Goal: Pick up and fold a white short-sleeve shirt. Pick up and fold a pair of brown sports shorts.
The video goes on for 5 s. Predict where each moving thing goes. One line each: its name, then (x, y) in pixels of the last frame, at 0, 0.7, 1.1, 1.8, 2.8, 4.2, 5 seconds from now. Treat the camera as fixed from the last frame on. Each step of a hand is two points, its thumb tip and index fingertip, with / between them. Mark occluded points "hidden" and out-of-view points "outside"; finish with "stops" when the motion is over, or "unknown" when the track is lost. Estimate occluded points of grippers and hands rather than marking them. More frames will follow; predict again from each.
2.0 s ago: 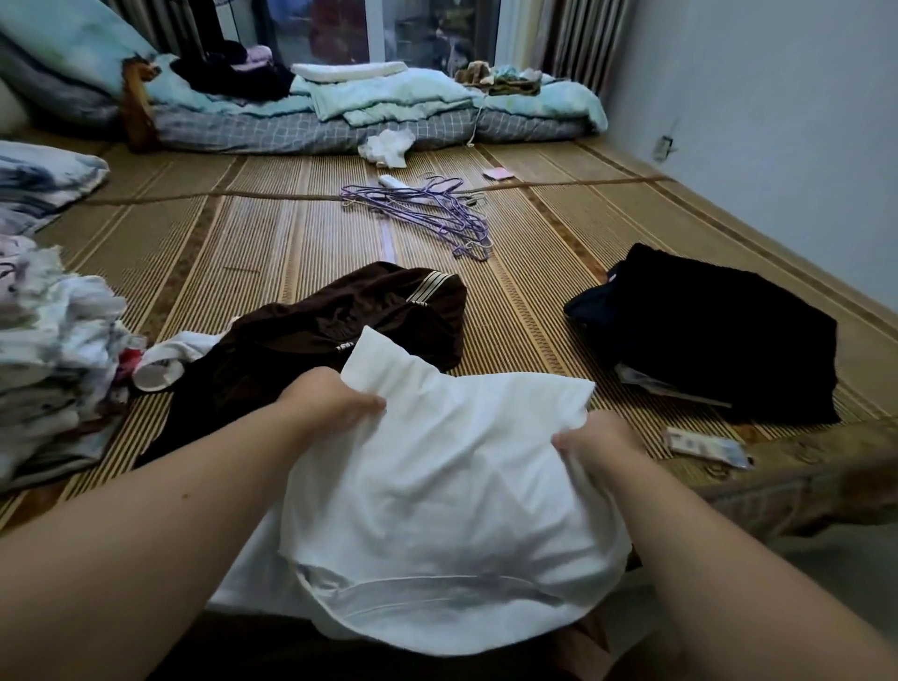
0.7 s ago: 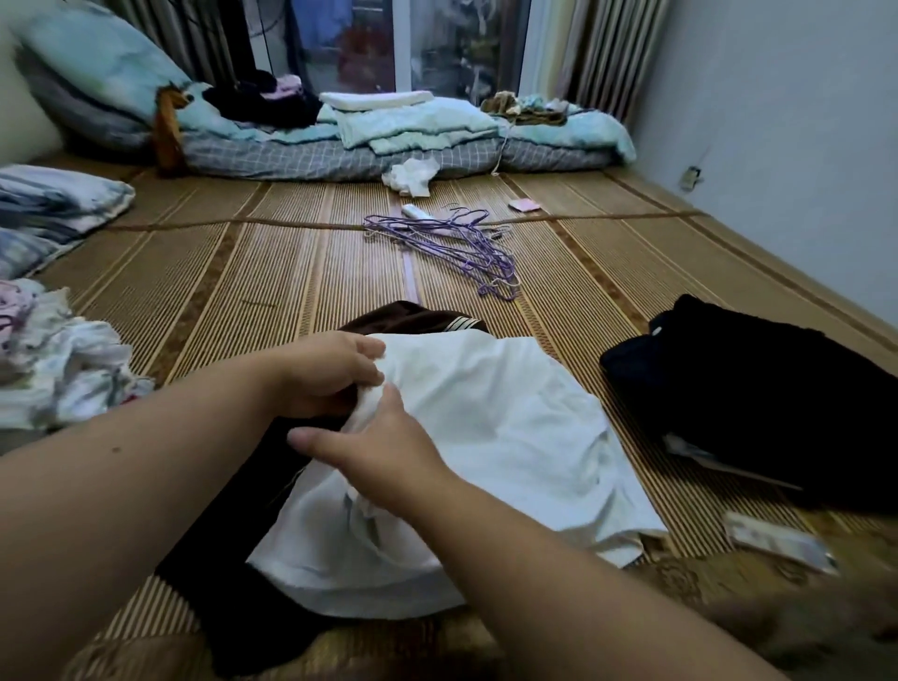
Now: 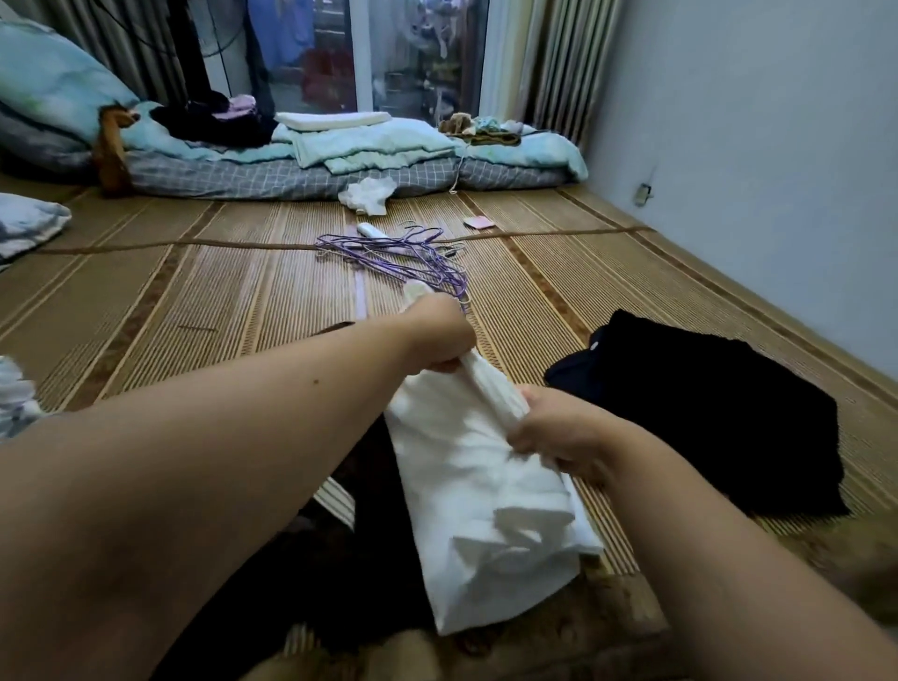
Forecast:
white short-sleeve shirt: (480, 484) (478, 482) (479, 474) (432, 465) (733, 357) (680, 364) (680, 364)
brown striped sports shorts: (358, 520) (358, 520) (358, 520) (358, 520) (358, 520) (273, 460) (297, 485)
left hand: (461, 343)/(465, 339) (459, 401)/(442, 376) (458, 374)/(428, 379) (337, 427)/(318, 422) (623, 286)/(620, 297) (216, 472)/(218, 432) (190, 459)/(207, 445)
right hand: (515, 450)/(492, 428) (501, 466)/(514, 432) (525, 496)/(525, 453) (493, 455)/(535, 465) (838, 338)/(848, 302) (205, 523)/(233, 444) (382, 441)/(387, 415)

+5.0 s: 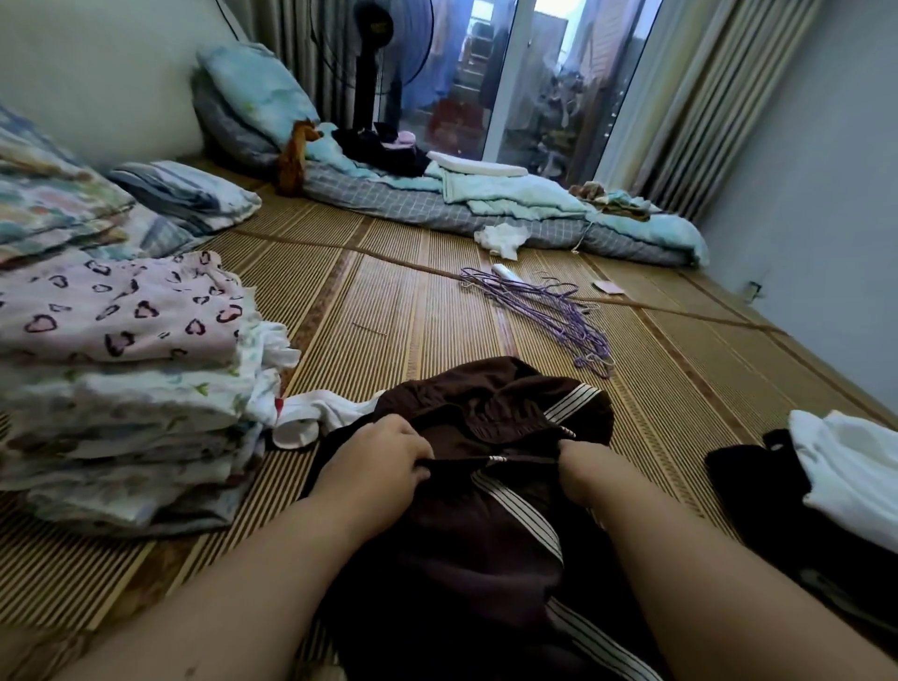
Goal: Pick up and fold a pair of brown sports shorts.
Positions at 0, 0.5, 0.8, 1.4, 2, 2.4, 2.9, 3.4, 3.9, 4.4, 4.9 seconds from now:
brown striped sports shorts: (470, 506) (479, 514) (484, 510) (485, 502) (519, 483) (636, 402) (622, 424) (598, 429) (678, 379) (607, 430) (645, 279)
left hand: (432, 458)/(437, 448) (452, 500)/(408, 494) (432, 484)/(396, 505) (371, 471)/(390, 471) (441, 385)/(439, 385) (552, 162)/(623, 156) (614, 208)/(540, 220) (770, 189)/(723, 187) outside (712, 233)/(694, 216) (772, 113)/(782, 104)
right hand: (568, 486)/(559, 459) (553, 446)/(549, 412) (577, 459)/(536, 429) (634, 380)/(628, 377) (768, 355)/(762, 357) outside outside (853, 221)/(855, 251) outside (830, 270)/(837, 269) (861, 225)/(872, 202)

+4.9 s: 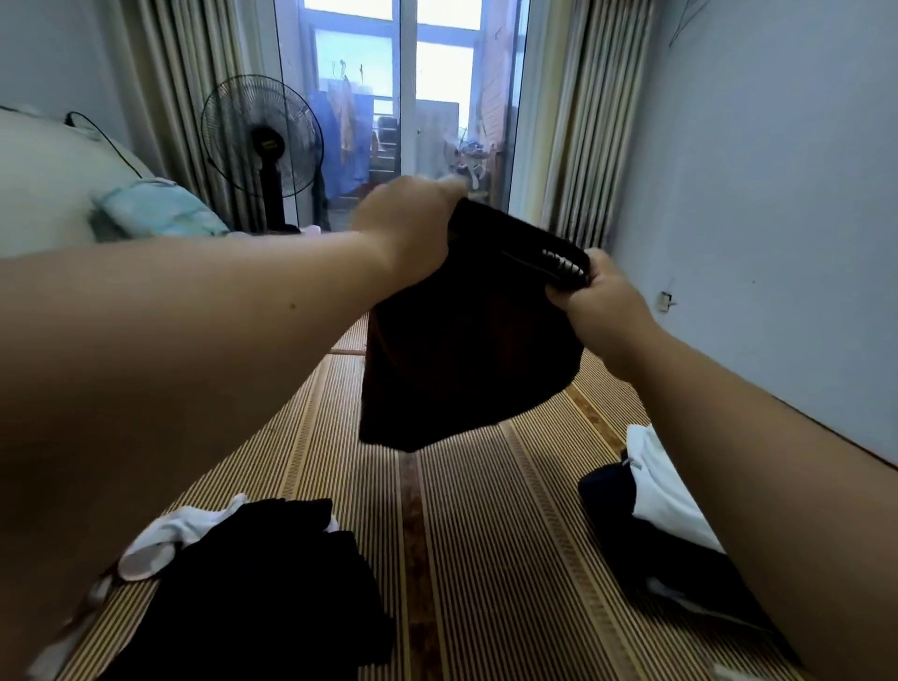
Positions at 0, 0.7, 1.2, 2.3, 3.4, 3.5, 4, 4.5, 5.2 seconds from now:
brown striped sports shorts: (470, 337) (449, 615) (481, 626) (487, 575) (563, 632) (560, 636) (528, 648) (522, 649) (741, 441)
left hand: (445, 215)/(456, 205) outside (398, 571)/(445, 545) (391, 504)/(391, 486) (602, 652)/(596, 595) (601, 650)/(594, 597) (489, 583)/(489, 524) (472, 589)/(444, 593) (672, 375)/(670, 399)
right hand: (538, 285)/(547, 264) outside (560, 611)/(532, 577) (366, 634)/(380, 541) (590, 655)/outside (584, 639)/outside (570, 599)/(608, 578) (579, 603)/(577, 601) (839, 401)/(826, 405)

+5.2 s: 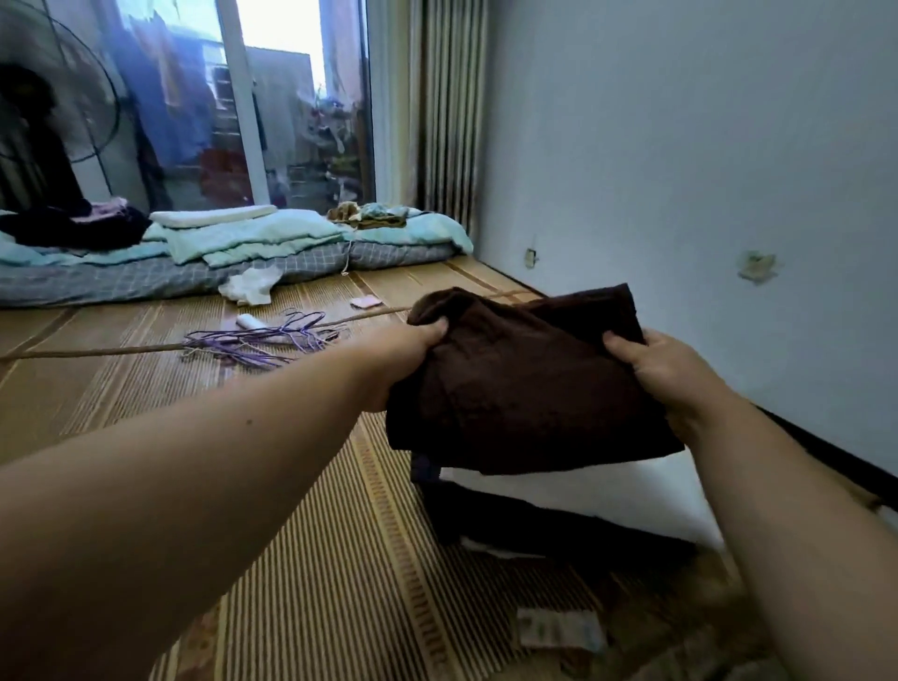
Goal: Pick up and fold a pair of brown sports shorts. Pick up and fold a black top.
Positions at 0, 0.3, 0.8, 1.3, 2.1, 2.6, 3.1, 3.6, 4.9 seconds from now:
brown striped sports shorts: (530, 382) (575, 438) (505, 415) stops
left hand: (453, 325)/(457, 350) (527, 356)/(477, 326) (558, 456)/(540, 439) (546, 436)/(532, 403) (540, 400)/(517, 355) (252, 541)/(254, 452) outside outside (11, 370)/(55, 354)
right hand: (598, 329)/(592, 334) (615, 385)/(656, 349) (573, 405)/(579, 381) (536, 461)/(554, 406) (534, 414)/(554, 363) (218, 545)/(236, 447) outside/(38, 644) outside outside

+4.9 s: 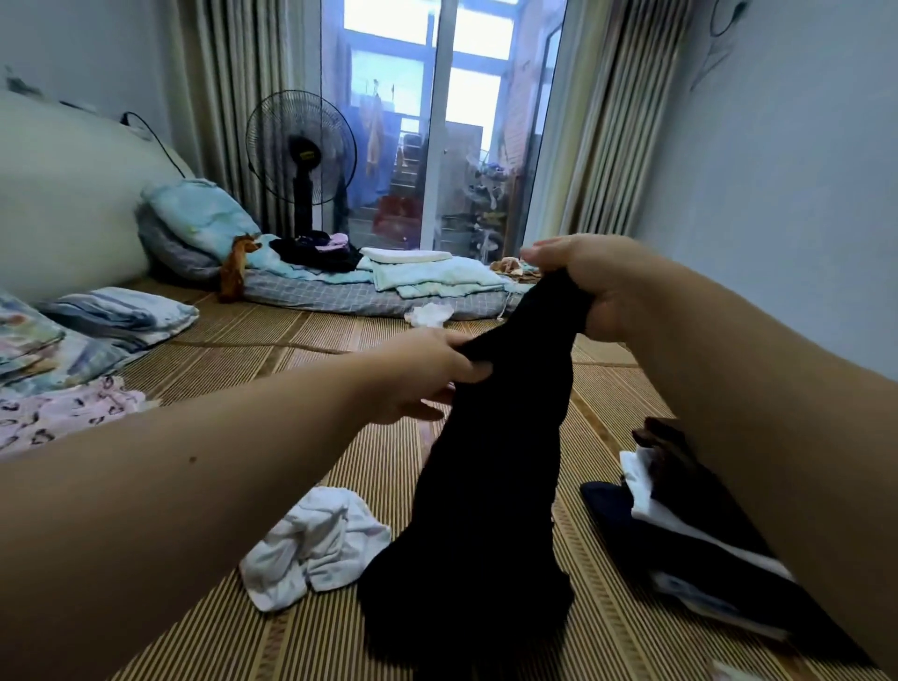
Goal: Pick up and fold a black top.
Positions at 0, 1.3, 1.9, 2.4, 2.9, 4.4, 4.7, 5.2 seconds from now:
black top: (488, 491) (521, 393) (512, 551) (490, 512) (486, 497) (405, 506) (388, 488) (392, 488)
left hand: (483, 371)/(501, 367) (554, 585)/(520, 474) (459, 401)/(475, 401) (502, 405)/(498, 390) (399, 416)/(370, 432) (346, 320)/(306, 309) (297, 349)/(218, 331) (254, 293)/(255, 302)

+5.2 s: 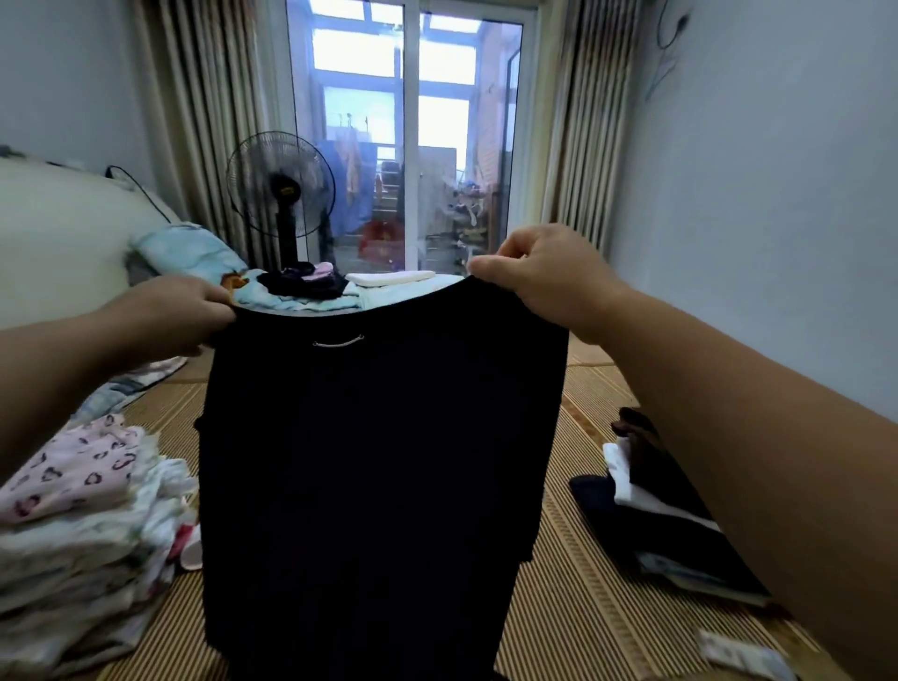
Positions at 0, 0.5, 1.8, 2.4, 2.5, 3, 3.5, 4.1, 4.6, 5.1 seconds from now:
black top: (372, 484) (401, 499) (406, 493) (439, 437) (429, 423) (462, 311) (467, 566) (459, 616) (457, 625) (441, 618)
left hand: (239, 324)/(240, 333) (282, 324)/(291, 329) (429, 319)/(428, 268) (411, 307)/(405, 294) (403, 295)/(396, 283) (426, 235)/(411, 234) (403, 644)/(403, 628) outside outside outside
right hand: (468, 259)/(484, 280) (509, 364)/(511, 358) (448, 300)/(423, 263) (518, 343)/(518, 346) (514, 313)/(499, 310) (517, 251)/(506, 246) (515, 627)/(519, 630) (532, 605)/(584, 621) (566, 572)/(574, 568) (447, 649)/(432, 614)

